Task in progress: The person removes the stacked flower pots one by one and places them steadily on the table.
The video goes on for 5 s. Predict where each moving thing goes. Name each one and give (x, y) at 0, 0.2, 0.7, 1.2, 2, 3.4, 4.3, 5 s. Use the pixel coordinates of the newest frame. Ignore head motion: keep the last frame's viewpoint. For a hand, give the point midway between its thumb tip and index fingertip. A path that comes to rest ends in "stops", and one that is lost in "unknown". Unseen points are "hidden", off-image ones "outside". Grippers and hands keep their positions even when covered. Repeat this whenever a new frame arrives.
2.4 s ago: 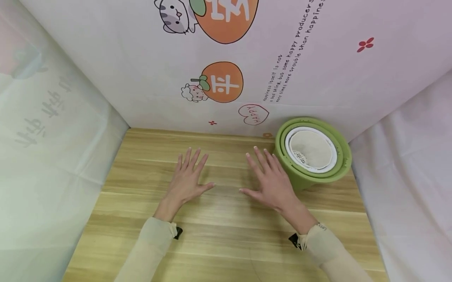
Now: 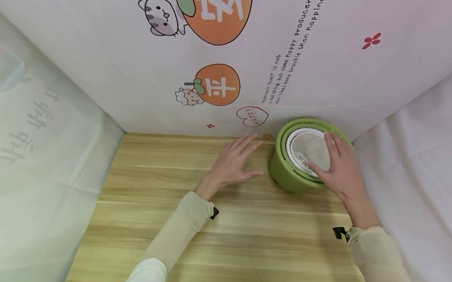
left hand: (266, 158) (271, 157) (279, 155) (286, 156) (297, 158) (303, 156) (303, 157) (305, 160)
right hand: (321, 148) (325, 147) (338, 148) (337, 148) (336, 147) (347, 149) stops

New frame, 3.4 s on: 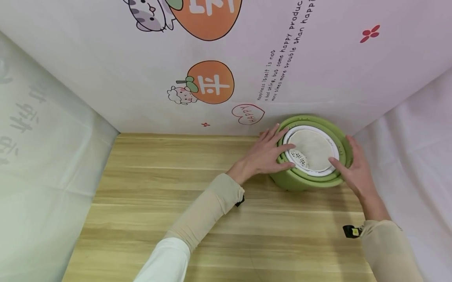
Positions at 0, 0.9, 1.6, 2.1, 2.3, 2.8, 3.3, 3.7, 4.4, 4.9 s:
left hand: (300, 155) (301, 156) (303, 159) (301, 161) (301, 161) (303, 161) (303, 161) (307, 161) (308, 158) (309, 158)

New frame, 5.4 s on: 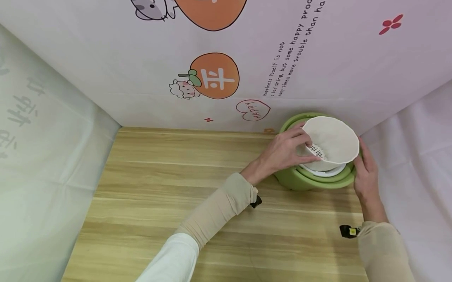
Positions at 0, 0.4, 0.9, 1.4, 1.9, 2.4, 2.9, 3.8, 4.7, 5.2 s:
small cream flower pot: (328, 143) (328, 142) (331, 139) (332, 136) (330, 134) (329, 132) (326, 130) (304, 128) (277, 122) (262, 119)
left hand: (318, 156) (317, 155) (319, 151) (320, 149) (318, 146) (317, 143) (313, 141) (291, 139) (267, 136) (253, 133)

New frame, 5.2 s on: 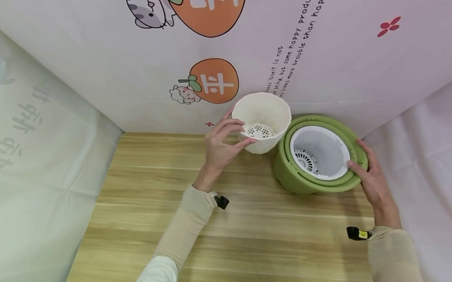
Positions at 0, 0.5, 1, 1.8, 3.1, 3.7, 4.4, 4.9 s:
small cream flower pot: (261, 122) (251, 123) (240, 126) (220, 129) (192, 135) (182, 135) (171, 137) (170, 138)
left hand: (253, 137) (245, 139) (236, 141) (220, 144) (193, 148) (185, 150) (177, 151) (175, 152)

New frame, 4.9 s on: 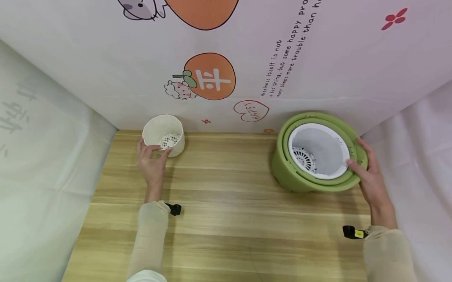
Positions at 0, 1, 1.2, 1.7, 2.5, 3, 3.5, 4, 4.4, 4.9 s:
left hand: (170, 150) (166, 149) (165, 150) (165, 149) (164, 147) (167, 143) (178, 141) (190, 140) (197, 140) (205, 141)

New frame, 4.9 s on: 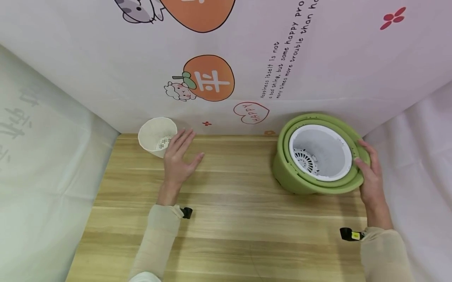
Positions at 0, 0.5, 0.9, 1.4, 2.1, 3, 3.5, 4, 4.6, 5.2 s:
left hand: (204, 142) (216, 146) (225, 148) (231, 150) (240, 152) (253, 160) (260, 162) (274, 161) (282, 159) (294, 160)

